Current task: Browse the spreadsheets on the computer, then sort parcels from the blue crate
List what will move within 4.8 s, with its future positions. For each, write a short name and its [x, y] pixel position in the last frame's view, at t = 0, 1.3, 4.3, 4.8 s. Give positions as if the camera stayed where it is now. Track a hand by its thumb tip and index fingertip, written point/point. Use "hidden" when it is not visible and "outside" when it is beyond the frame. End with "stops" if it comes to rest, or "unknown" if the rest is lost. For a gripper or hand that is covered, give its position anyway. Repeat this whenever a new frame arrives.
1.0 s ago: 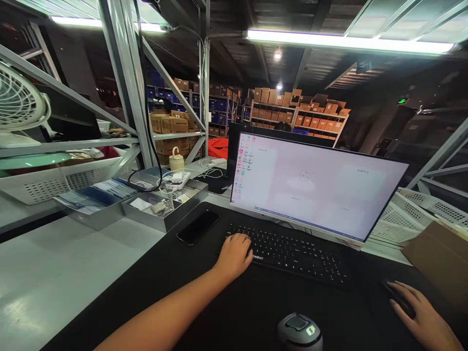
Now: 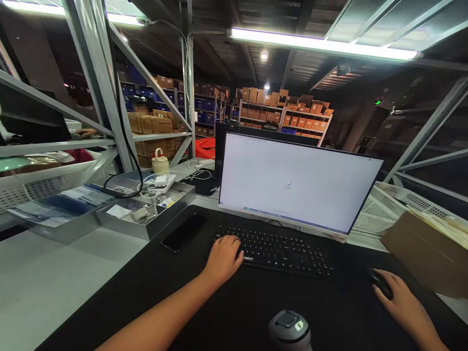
black computer mouse: [380, 283] [380, 275] hidden [377, 274]
left hand: [240, 250]/[241, 246] [243, 249]/[238, 240] [247, 262]/[241, 241] [242, 259]/[239, 236]

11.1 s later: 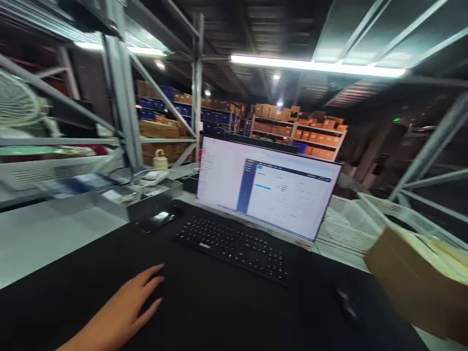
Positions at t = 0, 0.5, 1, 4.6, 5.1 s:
left hand: [154, 304]/[160, 284] [156, 300]/[164, 285] [161, 295]/[168, 283] [140, 232]/[147, 227] unknown

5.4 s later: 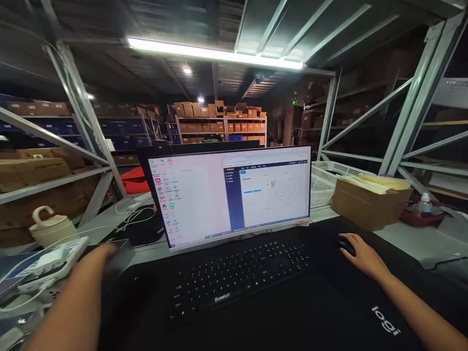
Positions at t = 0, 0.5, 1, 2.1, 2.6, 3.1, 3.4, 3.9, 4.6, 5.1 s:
right hand: [342, 248]/[339, 236] [341, 244]/[339, 234] outside/[250, 338] outside outside outside outside outside outside outside

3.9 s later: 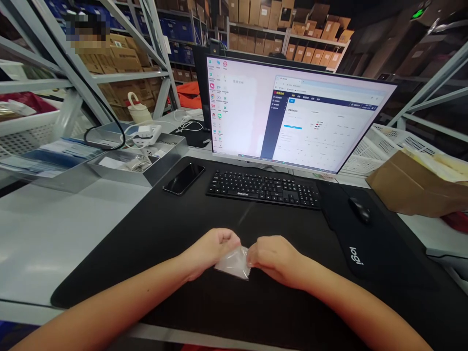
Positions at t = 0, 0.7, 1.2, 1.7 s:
small clear plastic packet: [235, 261] [232, 241] [236, 237] [234, 245]
left hand: [243, 239]/[236, 249] [236, 240]/[233, 236] [236, 235]/[233, 230] [238, 246]/[235, 237]
right hand: [252, 261]/[249, 266] [258, 249]/[252, 251] [260, 228]/[256, 227] [247, 246]/[248, 241]

